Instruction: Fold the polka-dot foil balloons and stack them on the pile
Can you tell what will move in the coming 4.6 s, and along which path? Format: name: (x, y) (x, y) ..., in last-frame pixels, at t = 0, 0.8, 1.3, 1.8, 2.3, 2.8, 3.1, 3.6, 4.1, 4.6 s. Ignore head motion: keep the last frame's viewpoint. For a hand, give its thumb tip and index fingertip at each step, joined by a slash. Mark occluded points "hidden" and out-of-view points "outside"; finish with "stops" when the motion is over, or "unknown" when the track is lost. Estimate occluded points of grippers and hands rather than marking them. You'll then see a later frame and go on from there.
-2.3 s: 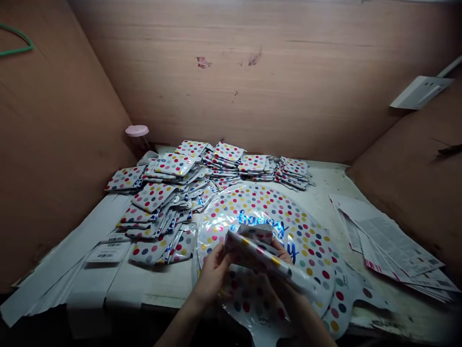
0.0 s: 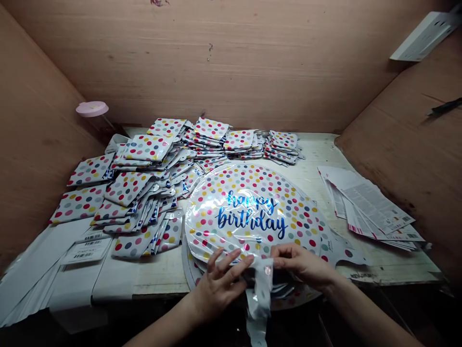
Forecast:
polka-dot foil balloon: (253, 217) (248, 194) (249, 186) (248, 172) (243, 171) (272, 227) (248, 247) (239, 209) (238, 209) (240, 227)
left hand: (245, 282)/(249, 283) (246, 229)/(245, 203) (195, 200)/(206, 196) (220, 169)/(219, 159) (258, 168)/(256, 166) (259, 211)/(275, 209) (236, 251)/(248, 244) (224, 218)/(220, 211) (224, 219)/(226, 211) (231, 257)/(240, 243)
right hand: (273, 264)/(277, 266) (251, 193)/(249, 189) (300, 203)/(290, 199) (280, 169)/(284, 167) (266, 199)/(264, 194) (277, 208)/(278, 190) (262, 259)/(245, 252) (251, 205)/(250, 210) (230, 215)/(227, 194) (258, 262)/(244, 250)

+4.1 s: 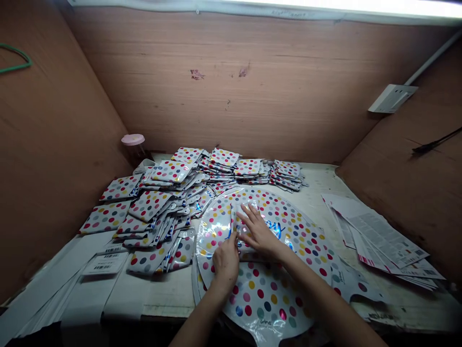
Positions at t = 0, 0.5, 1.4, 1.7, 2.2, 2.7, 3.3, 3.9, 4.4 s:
polka-dot foil balloon: (247, 231) (250, 249) (246, 252) (245, 255) (127, 197) (98, 214) (103, 214) stops
polka-dot foil balloon: (263, 260) (263, 260) (263, 260) (263, 260) (263, 260) (263, 260) (263, 240) (259, 216) (259, 211)
left hand: (234, 241)/(235, 232) (241, 280)/(250, 265) (237, 243)/(233, 238) (242, 246)/(233, 246) (101, 218)/(106, 220) (136, 214)/(126, 206) (258, 312)/(265, 315) (248, 254)/(251, 229) (237, 236)/(236, 217)
right hand: (240, 235)/(237, 216) (268, 287)/(254, 273) (244, 267)/(242, 238) (243, 270)/(242, 236) unknown

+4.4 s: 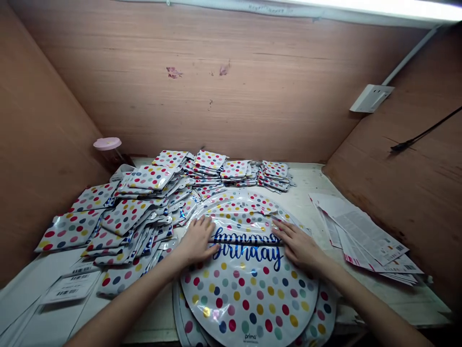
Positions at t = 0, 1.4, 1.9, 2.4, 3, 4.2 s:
polka-dot foil balloon: (245, 217) (243, 200) (241, 198) (254, 270) (230, 108) (247, 241)
left hand: (223, 245)/(222, 224) (206, 192)/(207, 186) (258, 201)/(254, 195) (246, 268)/(255, 268) (203, 140)/(202, 152) (230, 249)/(230, 251)
right hand: (284, 239)/(272, 226) (276, 197)/(280, 196) (267, 209)/(266, 204) (262, 257)/(264, 230) (269, 245)/(274, 226) (259, 237)/(260, 243)

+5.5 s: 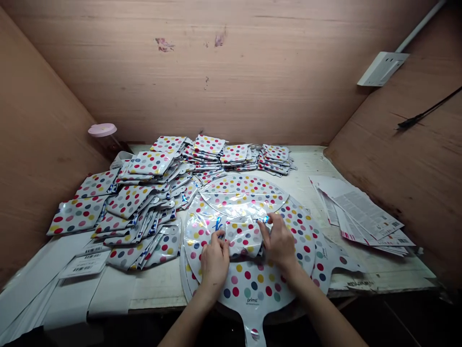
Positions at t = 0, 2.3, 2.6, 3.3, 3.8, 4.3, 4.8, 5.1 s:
polka-dot foil balloon: (243, 237) (92, 184) stops
polka-dot foil balloon: (251, 260) (251, 260) (250, 241) (250, 234) (247, 229) (248, 199) stops
left hand: (226, 240)/(224, 234) (172, 220)/(171, 207) (247, 236)/(253, 219) (240, 181)/(242, 167) (240, 307)/(248, 284) (239, 246)/(239, 219) (197, 208)/(195, 193) (222, 219)/(227, 204)

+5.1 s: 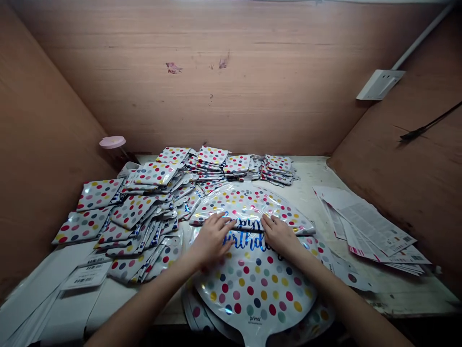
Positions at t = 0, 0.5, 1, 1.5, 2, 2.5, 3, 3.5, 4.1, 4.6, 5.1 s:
polka-dot foil balloon: (249, 212) (250, 197) (246, 191) (247, 187) (258, 261) (244, 278) (237, 269) (239, 230) (246, 231) (246, 233) (247, 264)
left hand: (224, 231)/(229, 215) (199, 194)/(202, 194) (230, 192)/(231, 180) (256, 183)/(253, 178) (242, 236)/(256, 235) (236, 282)/(250, 263) (226, 263)/(234, 259) (227, 231)/(218, 217) (238, 231)/(239, 221) (249, 247)/(250, 227) (229, 271)/(240, 270)
right hand: (266, 231)/(259, 219) (303, 205)/(295, 203) (284, 191)/(288, 189) (259, 223)/(260, 212) (268, 248)/(292, 228) (265, 245)/(268, 247) (257, 274)/(245, 261) (254, 238)/(250, 232) (257, 241)/(252, 233) (251, 232)/(248, 216) (270, 296)/(256, 283)

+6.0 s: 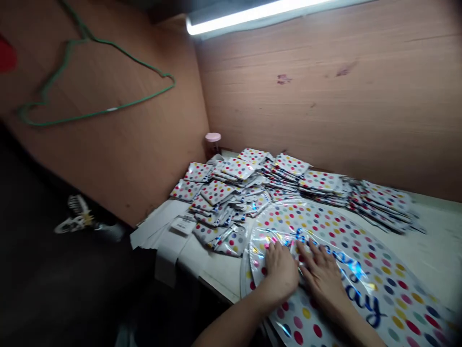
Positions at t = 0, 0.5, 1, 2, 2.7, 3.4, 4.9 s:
polka-dot foil balloon: (296, 258) (182, 190) (183, 189) (188, 188) stops
polka-dot foil balloon: (339, 280) (339, 280) (339, 280) (328, 240) (325, 225) (320, 213) (357, 304)
left hand: (295, 262)/(289, 252) (182, 184)/(181, 182) (198, 180)/(191, 172) (308, 275)/(312, 249) (271, 200)/(271, 203) (341, 234)/(338, 221) (327, 326)/(352, 338)

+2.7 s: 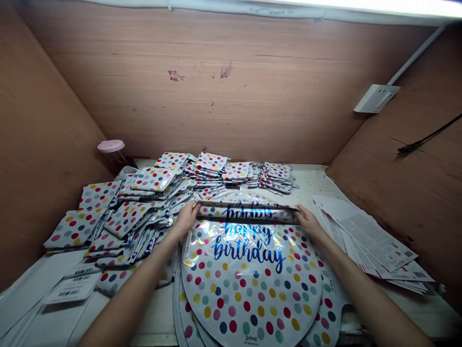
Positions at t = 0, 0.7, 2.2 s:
polka-dot foil balloon: (247, 209) (244, 199) (247, 296)
left hand: (199, 204)/(201, 206) (258, 211)/(255, 201) (230, 327)/(245, 326)
right hand: (294, 210)/(288, 211) (282, 196)/(285, 194) unknown

